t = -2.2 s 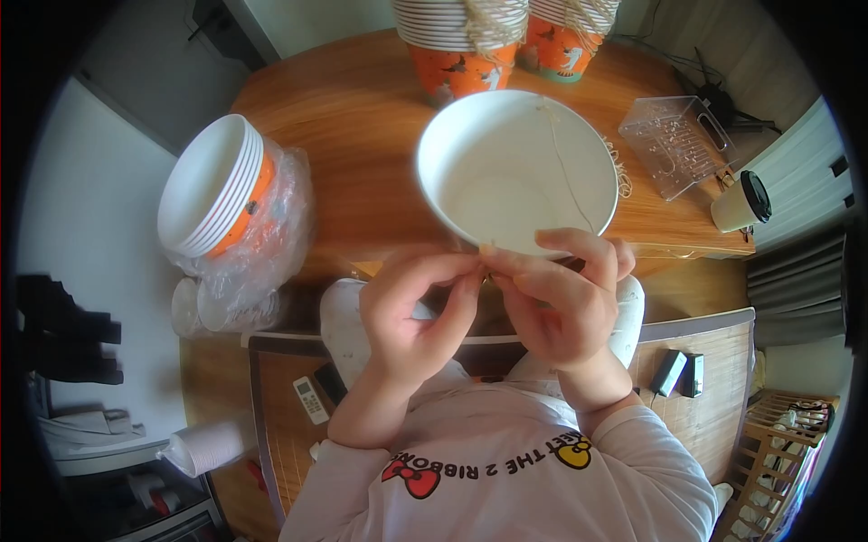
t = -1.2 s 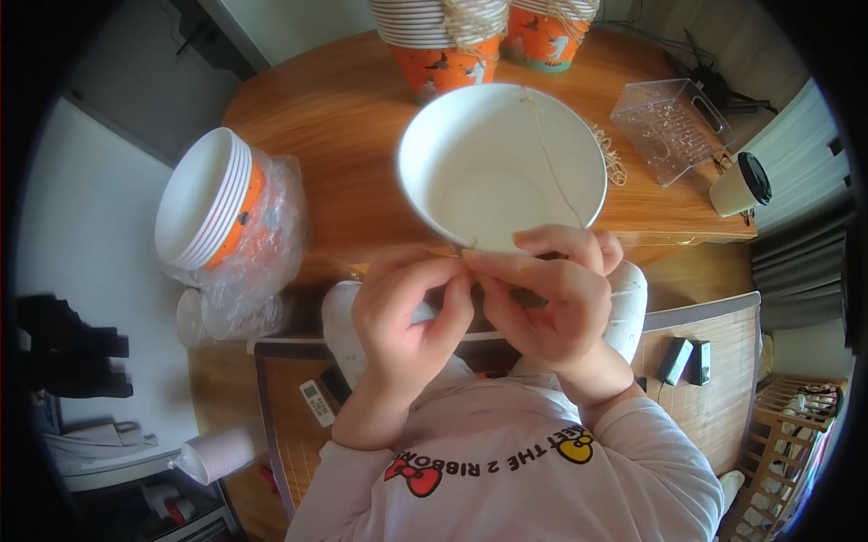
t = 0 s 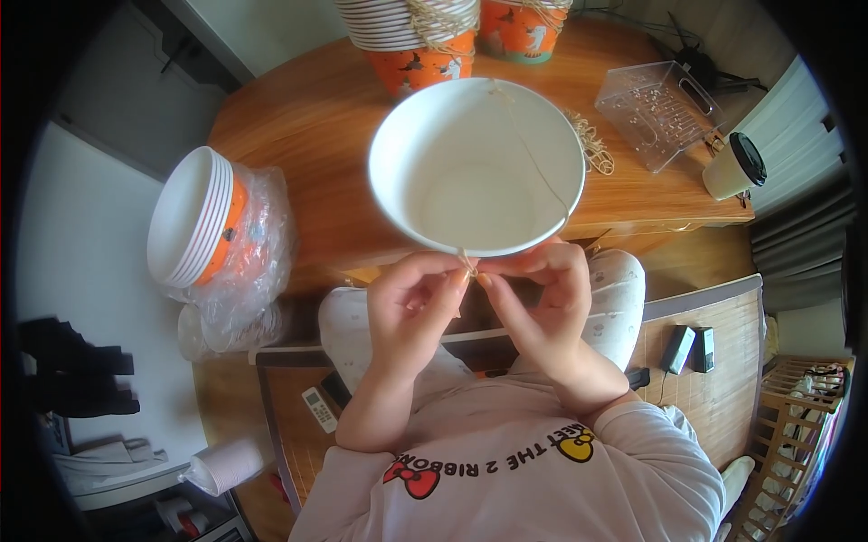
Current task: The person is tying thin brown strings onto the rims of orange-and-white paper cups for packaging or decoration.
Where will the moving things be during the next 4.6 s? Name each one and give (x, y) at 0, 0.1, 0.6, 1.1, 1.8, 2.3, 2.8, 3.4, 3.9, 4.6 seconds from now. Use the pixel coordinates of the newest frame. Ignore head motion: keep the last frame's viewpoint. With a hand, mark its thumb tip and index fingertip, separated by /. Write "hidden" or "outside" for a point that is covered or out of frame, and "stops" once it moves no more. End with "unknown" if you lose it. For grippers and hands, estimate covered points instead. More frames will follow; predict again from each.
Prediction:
orange-and-white paper cup: (476, 168) (473, 168) (472, 168) (471, 159) (466, 164) (487, 278) hidden outside outside outside
thin brown string: (545, 183) (546, 183) (549, 187) (545, 194) (535, 240) (576, 335) (576, 50) outside outside outside
left hand: (458, 275)/(462, 263) (461, 275)/(464, 265) (460, 268)/(464, 265) (467, 277)/(466, 265) (432, 244)/(420, 227) (404, 387)/(413, 385) unknown
right hand: (483, 279)/(519, 259) (484, 276)/(515, 261) (478, 287)/(499, 273) (481, 292)/(500, 274) (538, 259)/(558, 238) (576, 198)/(532, 147) (546, 246)/(539, 217) (541, 247)/(541, 242) (536, 251)/(541, 250) (534, 253)/(539, 252)

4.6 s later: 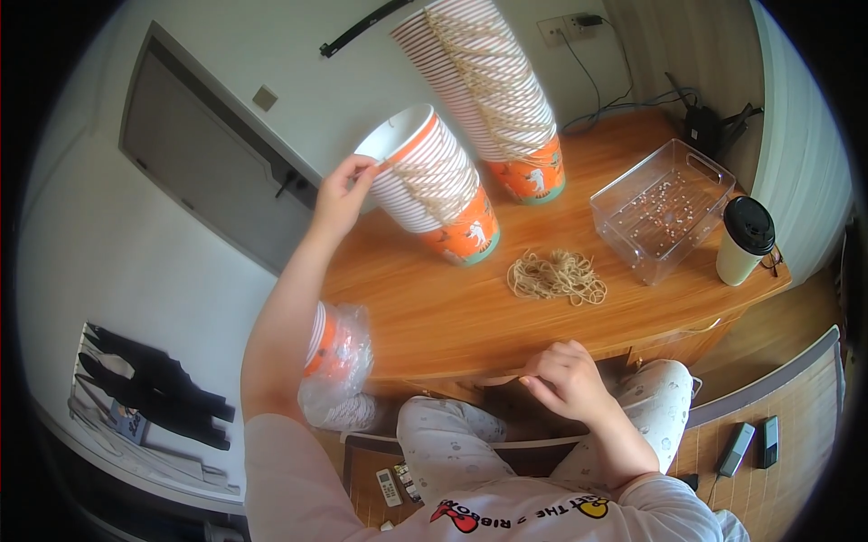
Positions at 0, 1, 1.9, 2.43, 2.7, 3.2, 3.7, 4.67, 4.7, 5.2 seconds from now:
orange-and-white paper cup: hidden hidden (293, 316) (263, 291) (335, 308) (428, 322) (449, 313) (449, 313) (449, 313) (442, 316)
thin brown string: hidden hidden hidden hidden hidden (540, 209) (513, 199) hidden hidden hidden
left hand: (371, 169)/(374, 170) (344, 232)/(336, 200) (306, 342)/(304, 337) (267, 329)/(259, 322) (302, 355)/(281, 347) (405, 359)/(388, 349) (444, 385)/(429, 367) (482, 455)/(490, 454) (479, 449)/(485, 449) (466, 378)/(387, 339)
right hand: (527, 380)/(533, 379) (529, 381)/(535, 379) (547, 347)/(549, 344) (570, 284)/(573, 272) (570, 276)/(573, 272) (529, 138)/(533, 133) (413, 62)/(416, 57) (473, 468)/(456, 440) (470, 452)/(451, 424) (462, 364)/(448, 359)

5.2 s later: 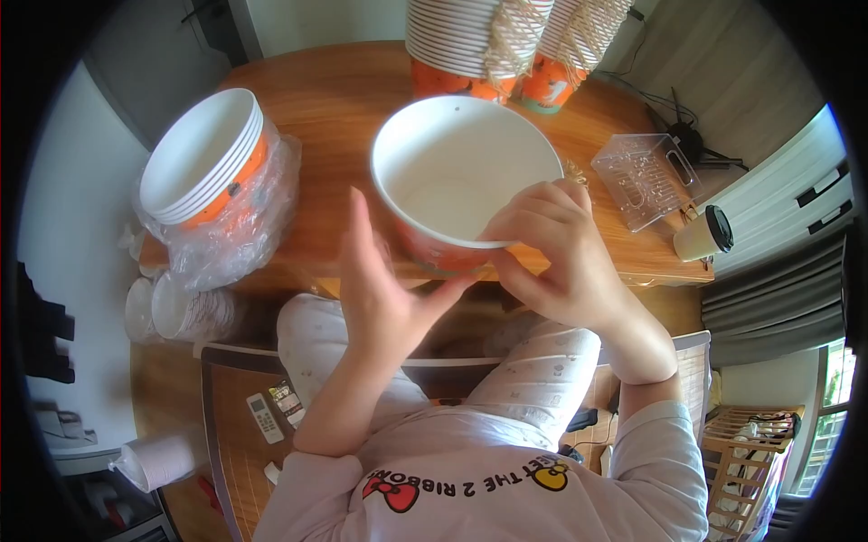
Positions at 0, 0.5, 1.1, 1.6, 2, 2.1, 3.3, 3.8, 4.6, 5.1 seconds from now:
thin brown string: hidden hidden hidden (685, 213) hidden hidden (449, 347) (463, 300) (472, 346) (456, 275)
left hand: (464, 275)/(366, 195) (468, 257)/(399, 191) (468, 258)/(403, 193) (450, 269)/(379, 197) (438, 367)/(442, 348) (465, 400)/(464, 365) (440, 299)/(456, 317) (449, 328)/(474, 349) (469, 340)/(472, 352) (448, 292)/(447, 305)
right hand: (504, 254)/(492, 242) (498, 254)/(485, 243) (509, 256)/(501, 241) (662, 190)/(665, 186) (661, 216)/(668, 197) (612, 263)/(620, 241) (460, 389)/(457, 383) (490, 339)/(497, 303) (481, 346)/(512, 303) (510, 347)/(545, 294)

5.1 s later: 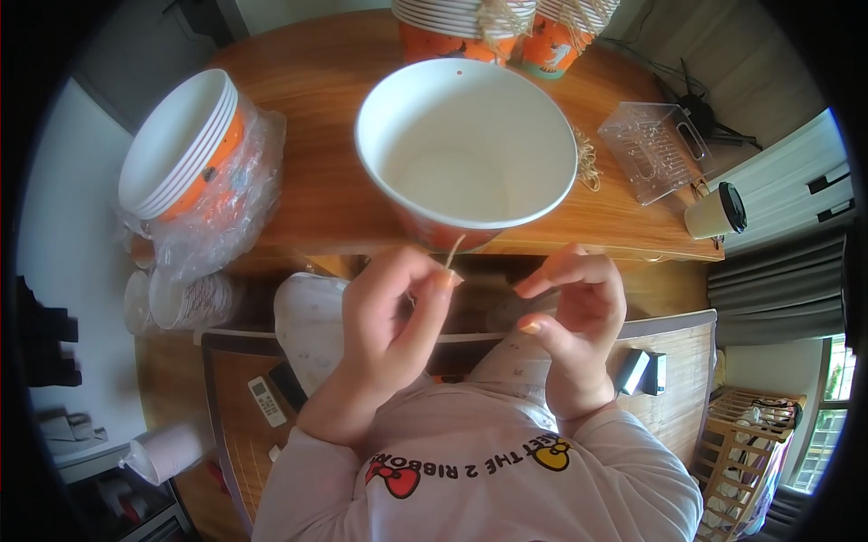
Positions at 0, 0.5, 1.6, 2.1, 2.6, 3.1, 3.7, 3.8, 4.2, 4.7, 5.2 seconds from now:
thin brown string: (452, 253) (474, 242) (472, 247) (472, 246) (483, 261) (477, 244) (462, 241) (462, 236) (456, 232) (459, 250) (462, 233)
left hand: (443, 273)/(442, 286) (468, 252)/(465, 268) (449, 258)/(470, 261) (477, 271)/(479, 263) (477, 272)/(472, 262) (475, 274)/(471, 259) (459, 269)/(457, 251) (451, 261)/(446, 246) (437, 257)/(434, 247) (443, 258)/(436, 248) (440, 263)/(436, 252)
right hand: (511, 333)/(551, 275) (516, 310)/(551, 278) (480, 346)/(477, 338) (479, 300)/(496, 269) (482, 332)/(491, 320) (502, 279)/(541, 256) (477, 280)/(525, 248) (465, 268)/(510, 241) (448, 262)/(484, 237) (455, 264)/(476, 241) (470, 255)/(470, 241)

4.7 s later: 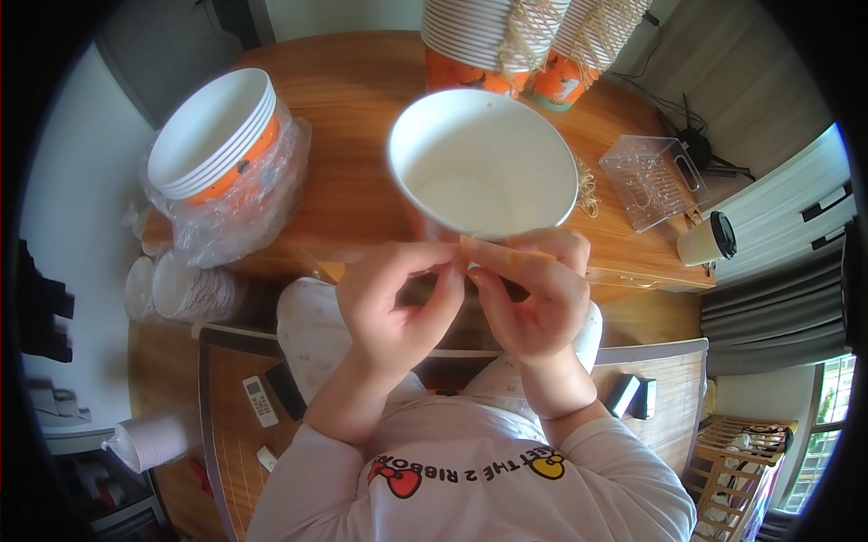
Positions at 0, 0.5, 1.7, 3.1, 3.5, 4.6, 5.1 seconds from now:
thin brown string: (471, 257) (475, 242) (479, 239) (483, 249) (480, 261) (479, 284) (469, 308)
left hand: (455, 265)/(450, 254) (452, 269)/(452, 256) (462, 268)/(454, 260) (473, 262)/(477, 256) (472, 255)/(482, 256) (478, 261)/(484, 263) (498, 259)/(396, 201)
right hand: (465, 271)/(487, 248) (479, 264)/(482, 249) (484, 268)/(494, 249) (488, 264)/(520, 253) (482, 273)/(513, 257) (462, 332)/(465, 328) (448, 398)/(448, 387)

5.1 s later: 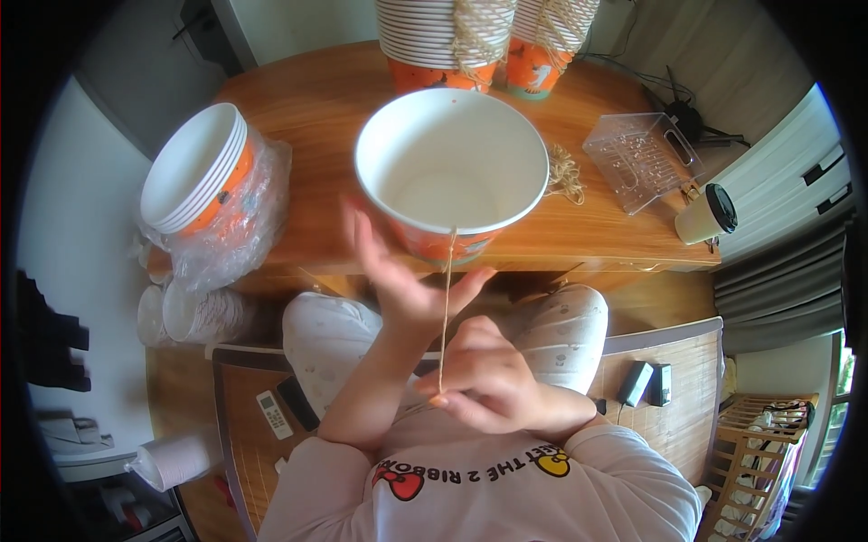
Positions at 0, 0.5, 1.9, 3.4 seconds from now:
orange-and-white paper cup: (452, 171) (521, 313) (494, 181) (494, 181)
thin brown string: (446, 312) (554, 357) (568, 230) (557, 232)
left hand: (477, 258)/(361, 215) (402, 309)/(432, 237) (482, 307)/(521, 290) (496, 340)/(489, 354)
right hand: (432, 401)/(431, 391) (652, 299)/(635, 305) (582, 324)/(559, 343) (518, 339)/(527, 303)

